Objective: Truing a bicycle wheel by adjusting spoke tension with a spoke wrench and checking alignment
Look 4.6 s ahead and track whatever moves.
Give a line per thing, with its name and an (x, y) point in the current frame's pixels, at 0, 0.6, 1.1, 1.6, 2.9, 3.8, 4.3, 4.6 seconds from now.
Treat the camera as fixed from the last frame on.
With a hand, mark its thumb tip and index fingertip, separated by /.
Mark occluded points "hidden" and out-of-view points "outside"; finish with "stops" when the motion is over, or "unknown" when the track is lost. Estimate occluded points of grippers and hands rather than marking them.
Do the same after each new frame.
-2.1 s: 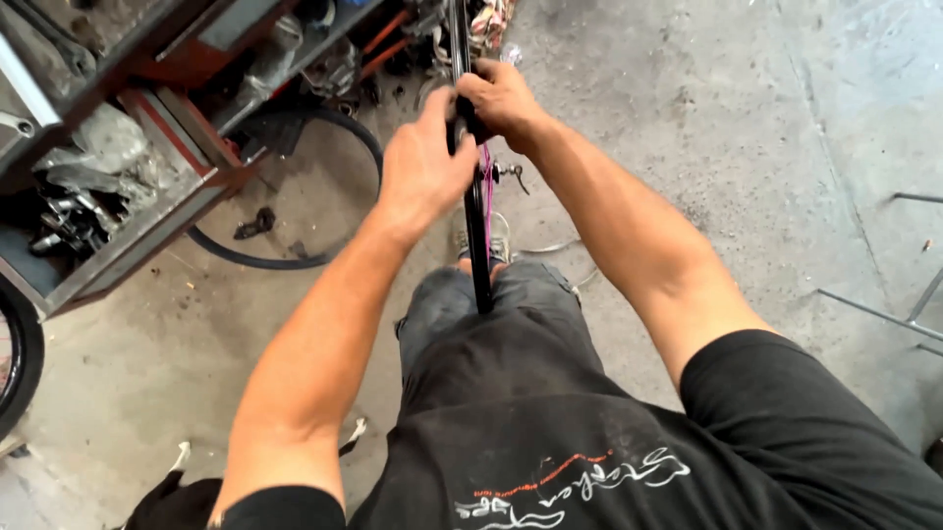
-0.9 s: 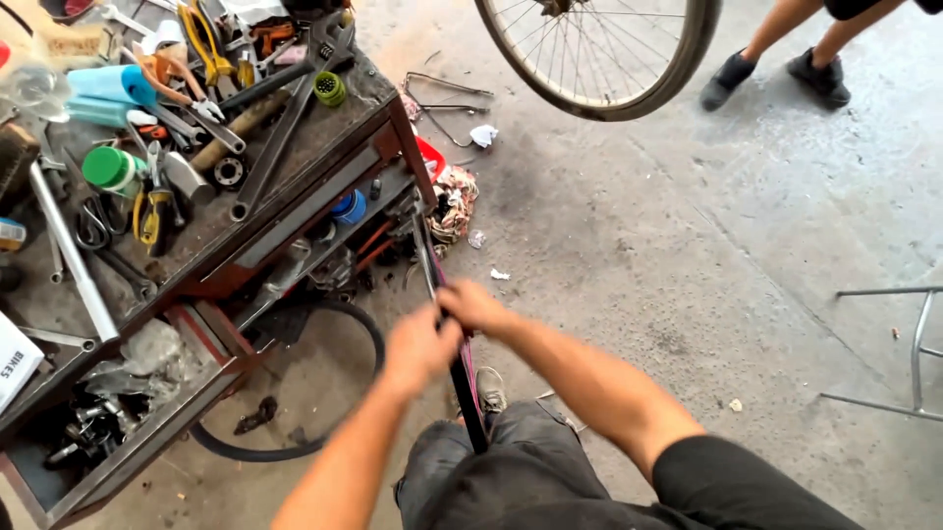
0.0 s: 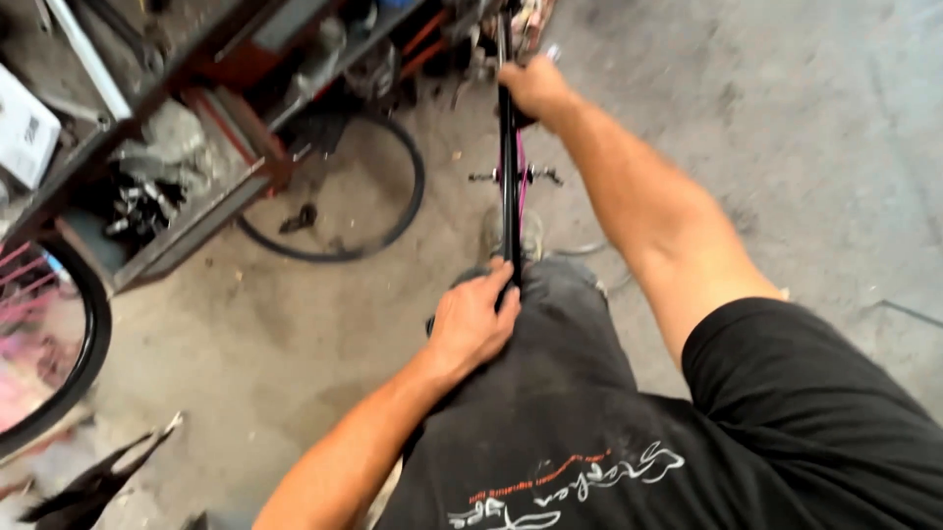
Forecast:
black bicycle wheel with pink spokes: (510, 175) (502, 167) (507, 160) (516, 165) (519, 146) (516, 114) (505, 155) (506, 147)
small dark hand tool: hidden (516, 92) hidden hidden hidden hidden hidden (525, 73)
left hand: (514, 293)/(513, 265) (512, 276)/(509, 255) (512, 216)/(506, 212) (522, 141)/(507, 116) (518, 226)/(521, 205) (520, 217)/(504, 177) (509, 270)/(508, 248) (504, 254)/(506, 237)
right hand: (504, 71)/(509, 83) (489, 105)/(507, 89) (502, 174)/(509, 160) (493, 65)/(493, 71) (519, 178)/(524, 180) (521, 27)/(523, 49) (501, 56)/(505, 79) (499, 74)/(509, 84)

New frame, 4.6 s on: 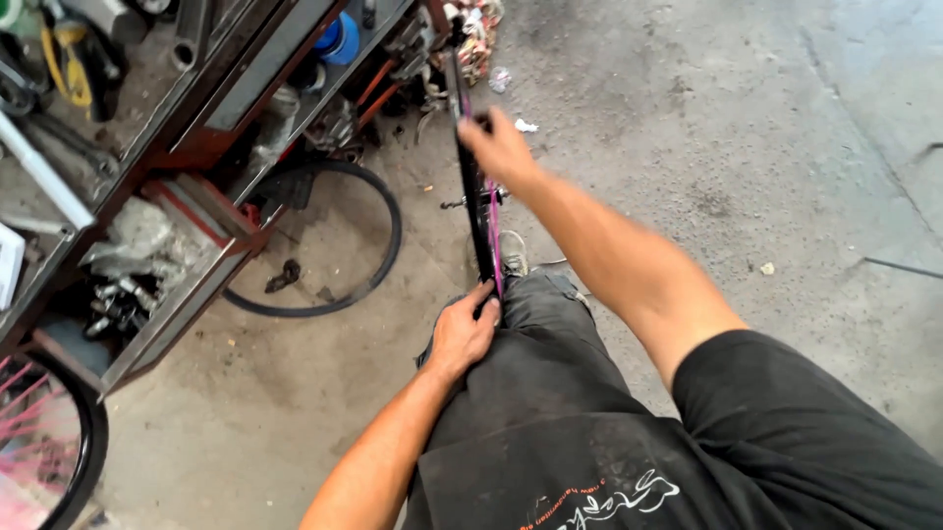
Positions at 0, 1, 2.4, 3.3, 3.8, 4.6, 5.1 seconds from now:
black bicycle wheel with pink spokes: (477, 197) (486, 202) (494, 213) (498, 205) (478, 213) (460, 215) (469, 198)
small dark hand tool: (483, 124) hidden (499, 159) (505, 153) (481, 122) hidden hidden
left hand: (493, 301)/(492, 282) (505, 321)/(495, 293) (512, 316)/(503, 291) (511, 226)/(482, 187) (498, 308)/(492, 282) (459, 219)/(443, 193) (491, 282)/(475, 257)
right hand: (459, 131)/(470, 135) (469, 105)/(473, 118) (477, 112)/(477, 125) (481, 107)/(479, 128) (453, 130)/(461, 126) (435, 168)/(436, 148) (445, 108)/(453, 121)

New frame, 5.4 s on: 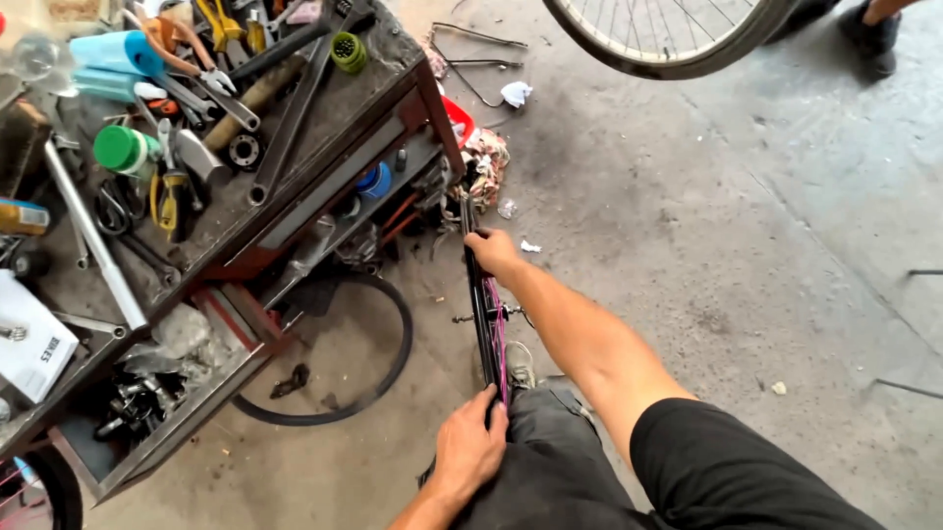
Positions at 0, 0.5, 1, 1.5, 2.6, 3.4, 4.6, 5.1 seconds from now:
small dark hand tool: hidden (513, 308) (508, 327) hidden hidden (474, 274) (470, 266) (472, 265)
left hand: (501, 409)/(495, 389) (508, 396)/(503, 395) (507, 391)/(506, 376) (511, 301)/(501, 303) (501, 413)/(493, 395) (462, 296)/(440, 262) (450, 281)/(427, 252) (497, 425)/(490, 398)
right hand: (469, 242)/(463, 245) (486, 326)/(504, 299) (489, 340)/(497, 317) (489, 267)/(485, 263) (473, 246)/(470, 245) (456, 241)/(455, 250) (448, 229)/(452, 243) (449, 230)/(453, 239)

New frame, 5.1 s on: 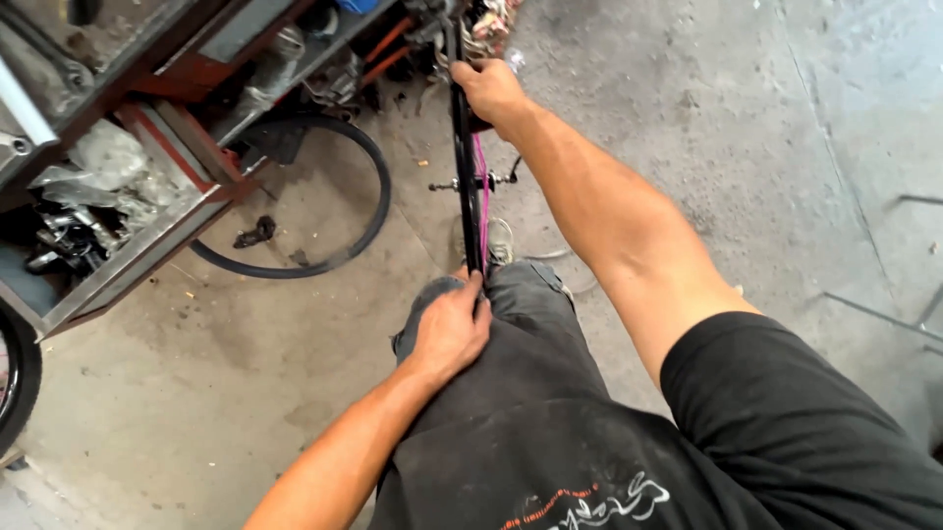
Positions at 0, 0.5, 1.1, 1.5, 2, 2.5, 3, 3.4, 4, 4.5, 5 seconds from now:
black bicycle wheel with pink spokes: (469, 183) (477, 173) (490, 182) (488, 177) (497, 177) (497, 177) (512, 173) (514, 198) (514, 183) (509, 181) (499, 184)
small dark hand tool: (479, 122) (494, 207) (504, 213) (512, 218) (517, 109) hidden hidden hidden hidden (525, 119) (511, 190)
left hand: (487, 304)/(482, 276) (490, 264)/(481, 252) (499, 308)/(492, 276) (491, 295)/(486, 274) (515, 150)/(493, 109) (502, 299)/(495, 270) (520, 214)/(510, 199) (527, 311)/(514, 271) (506, 290)/(511, 267) (530, 203)/(507, 142) (494, 298)/(494, 275)
right hand: (457, 69)/(459, 83) (471, 211)/(480, 186) (485, 58)/(478, 73) (487, 219)/(495, 198) (500, 49)/(498, 75) (495, 61)/(500, 75) (503, 165)/(509, 152) (511, 64)/(505, 81) (507, 242)/(514, 208) (515, 64)/(504, 74) (503, 70)/(501, 74)

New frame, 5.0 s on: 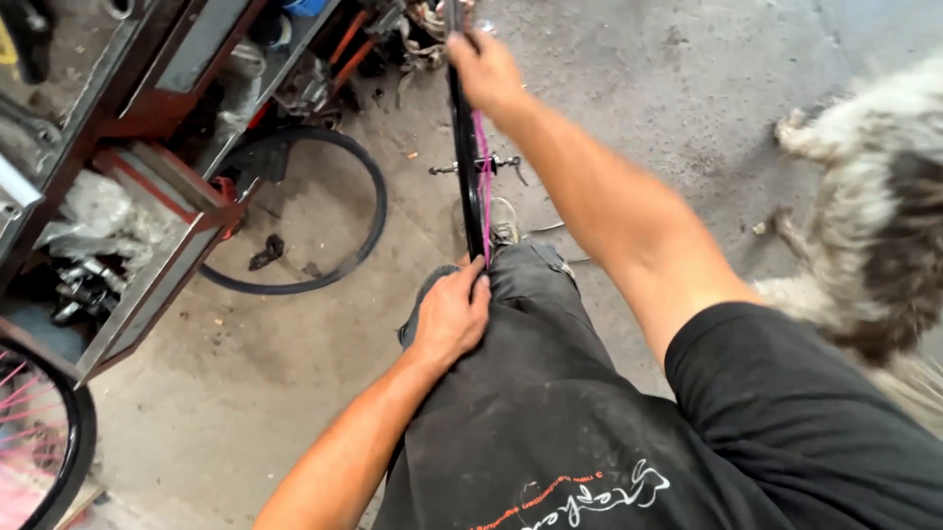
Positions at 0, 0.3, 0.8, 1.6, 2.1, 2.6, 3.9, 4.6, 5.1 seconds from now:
black bicycle wheel with pink spokes: (470, 165) (461, 155) (471, 155) (460, 167) (463, 162) (449, 175) (448, 171) (474, 163) (467, 168)
small dark hand tool: (483, 168) (483, 210) (485, 213) (486, 217) hidden hidden hidden hidden hidden
left hand: (485, 281)/(483, 258) (481, 265)/(484, 253) (467, 146)/(442, 102) (484, 275)/(480, 254) (457, 170)/(428, 130) (479, 292)/(473, 264) (485, 295)/(477, 266) (478, 137)/(457, 122) (497, 291)/(487, 261)
right hand: (451, 46)/(452, 50) (477, 231)/(476, 200) (448, 35)/(449, 45) (470, 228)/(471, 192) (429, 43)/(427, 58) (414, 57)/(425, 64) (408, 47)/(408, 50) (442, 101)/(452, 110) (433, 35)/(447, 57)

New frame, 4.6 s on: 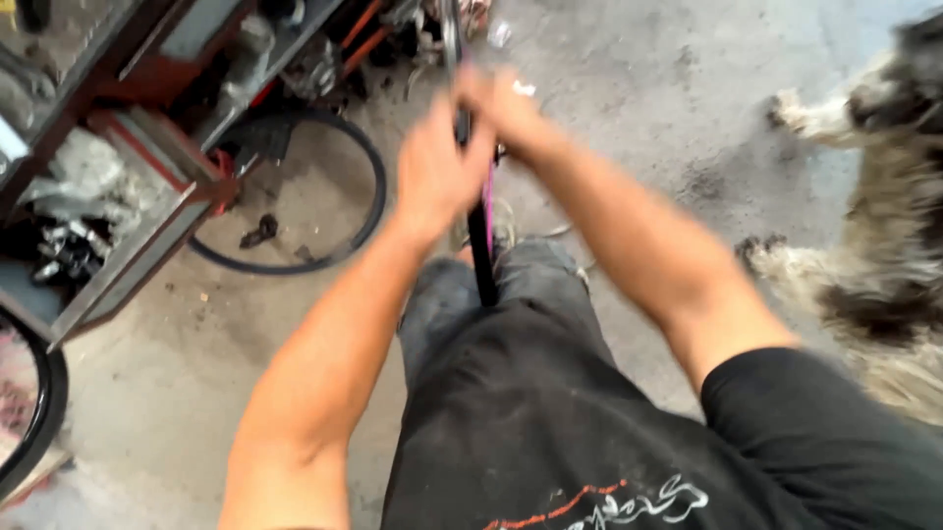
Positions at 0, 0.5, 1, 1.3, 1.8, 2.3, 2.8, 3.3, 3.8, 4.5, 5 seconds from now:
black bicycle wheel with pink spokes: (474, 155) (467, 158) (467, 149) (474, 146) (467, 159) (469, 152) (492, 164) (482, 151) (488, 138) (484, 143) (486, 146)
small dark hand tool: hidden hidden hidden hidden (479, 92) hidden hidden hidden (497, 209) hidden hidden
left hand: (481, 127)/(460, 110) (486, 287)/(478, 255) (477, 259)/(481, 238) (480, 129)/(463, 109) (484, 295)/(477, 265) (478, 269)/(478, 249) (498, 106)/(472, 56) (490, 280)/(483, 251) (485, 251)/(485, 237) (503, 218)/(493, 189) (483, 263)/(480, 238)
right hand: (448, 87)/(457, 98) (444, 18)/(456, 43) (473, 222)/(475, 214) (469, 101)/(472, 123) (458, 24)/(458, 49) (465, 175)/(478, 158) (488, 61)/(488, 98) (464, 5)/(459, 29) (473, 212)/(484, 206) outside/(473, 32) (479, 14)/(484, 25)

